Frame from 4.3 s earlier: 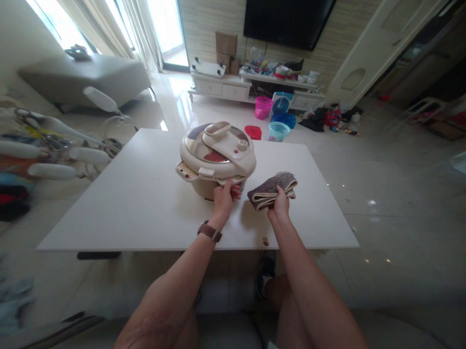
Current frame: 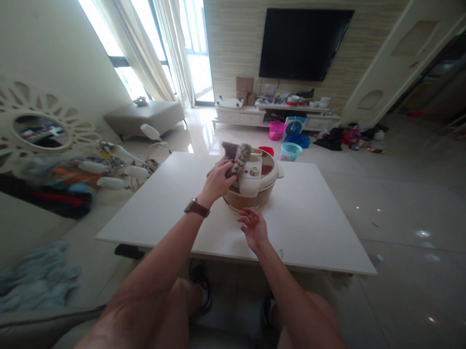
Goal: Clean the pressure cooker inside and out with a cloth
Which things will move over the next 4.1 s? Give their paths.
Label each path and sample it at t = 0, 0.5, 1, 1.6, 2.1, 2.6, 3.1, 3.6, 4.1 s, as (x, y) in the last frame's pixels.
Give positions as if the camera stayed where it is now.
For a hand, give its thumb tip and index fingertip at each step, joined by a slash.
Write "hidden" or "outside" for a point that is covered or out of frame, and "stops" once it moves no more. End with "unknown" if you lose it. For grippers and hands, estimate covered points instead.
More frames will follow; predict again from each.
folded brown patterned cloth: (234, 163) (229, 164) (229, 164) (225, 166) (230, 166) (226, 172) (229, 180) (199, 188) (232, 185)
left hand: (233, 176)/(236, 168) (240, 174)/(242, 162) (240, 168)/(240, 159) (231, 172)/(230, 161) (243, 172)/(245, 163) (234, 186)/(233, 171) (237, 197)/(232, 180) (201, 188)/(199, 184) (244, 201)/(238, 185)
right hand: (250, 209)/(245, 210) (270, 204)/(266, 202) (261, 203)/(260, 198) (264, 206)/(263, 200) (261, 206)/(260, 200) (263, 206)/(261, 201) (259, 202)/(260, 198) stops

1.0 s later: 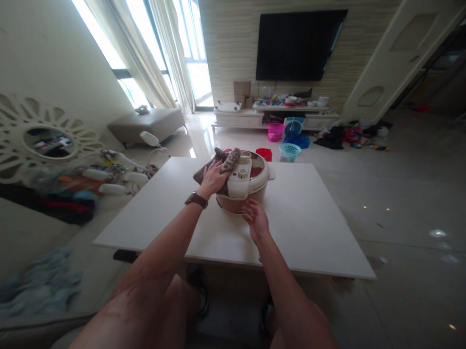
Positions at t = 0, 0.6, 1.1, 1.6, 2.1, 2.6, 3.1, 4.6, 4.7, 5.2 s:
folded brown patterned cloth: (218, 167) (215, 170) (220, 169) (215, 175) (218, 183) (191, 191) (221, 188) (222, 206) (216, 200) (226, 208)
left hand: (229, 171)/(230, 162) (221, 175)/(220, 164) (232, 175)/(235, 165) (223, 189)/(223, 174) (227, 200)/(222, 183) (192, 192)/(191, 188) (234, 204)/(227, 188) (224, 203)/(223, 200) (218, 198)/(220, 195) (227, 203)/(228, 201)

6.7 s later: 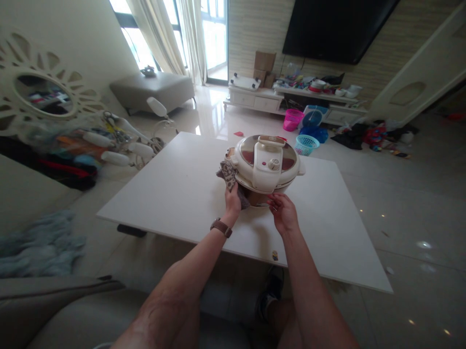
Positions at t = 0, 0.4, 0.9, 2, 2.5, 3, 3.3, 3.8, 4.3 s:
folded brown patterned cloth: (232, 181) (232, 184) (240, 194) hidden (239, 175) (225, 179) (235, 191) (239, 196) (230, 185)
left hand: (236, 181)/(237, 177) (237, 184)/(237, 180) (250, 197)/(242, 187) unknown

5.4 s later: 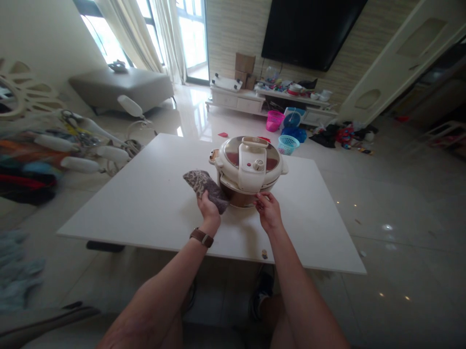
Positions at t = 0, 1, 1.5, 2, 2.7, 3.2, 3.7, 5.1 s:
folded brown patterned cloth: (206, 189) hidden hidden (276, 204) (261, 157) (276, 155) (269, 199) (283, 202)
right hand: (256, 193)/(261, 196) (252, 198)/(257, 200) (285, 216)/(261, 210) (285, 210)/(283, 205) (259, 171)/(259, 164) (277, 164)/(277, 162) (257, 210)/(258, 206) (286, 200)/(283, 195)

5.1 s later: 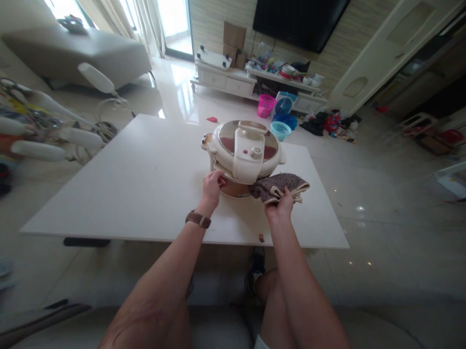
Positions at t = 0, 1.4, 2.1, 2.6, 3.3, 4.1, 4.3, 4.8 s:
folded brown patterned cloth: (280, 188) (245, 199) (266, 193) (266, 192) (282, 180) (251, 168) (262, 161) (285, 167)
left hand: (223, 171)/(222, 179) (223, 171)/(222, 182) (224, 171)/(223, 181) (235, 172)/(241, 186) (244, 183)/(240, 191) (241, 191)/(242, 186) (242, 198)/(244, 197) (242, 197)/(247, 194)
right hand: (283, 185)/(279, 181) (252, 193)/(254, 190) (270, 187)/(271, 187) (270, 187)/(270, 186) (280, 181)/(283, 178) (238, 190)/(236, 172) (252, 184)/(252, 165) (274, 176)/(276, 171)

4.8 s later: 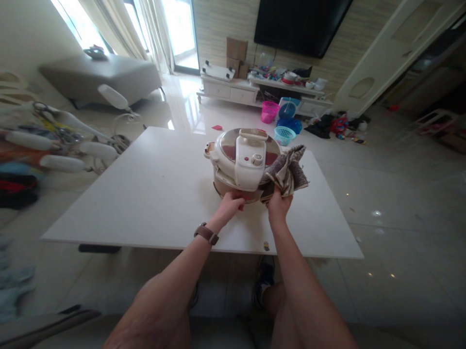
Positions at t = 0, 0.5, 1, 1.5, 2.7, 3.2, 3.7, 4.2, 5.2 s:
cream and brown pressure cooker: (245, 164) (245, 164) (243, 166) (229, 170) (249, 168) stops
folded brown patterned cloth: (287, 173) (287, 184) (288, 189) (269, 189) (262, 206) (261, 207) (251, 204) (241, 202) (229, 158)
left hand: (244, 204)/(250, 201) (252, 189)/(251, 195) (243, 189)/(244, 197) (193, 175)/(194, 189) (221, 184)/(219, 175) (222, 188)/(221, 182) (245, 198)/(252, 212) (214, 184)/(219, 184) (243, 178)/(239, 157)
right hand: (277, 182)/(279, 176) (284, 183)/(285, 180) (290, 186)/(291, 184) (272, 180)/(271, 179) (262, 193)/(270, 190) (264, 194)/(270, 193) unknown

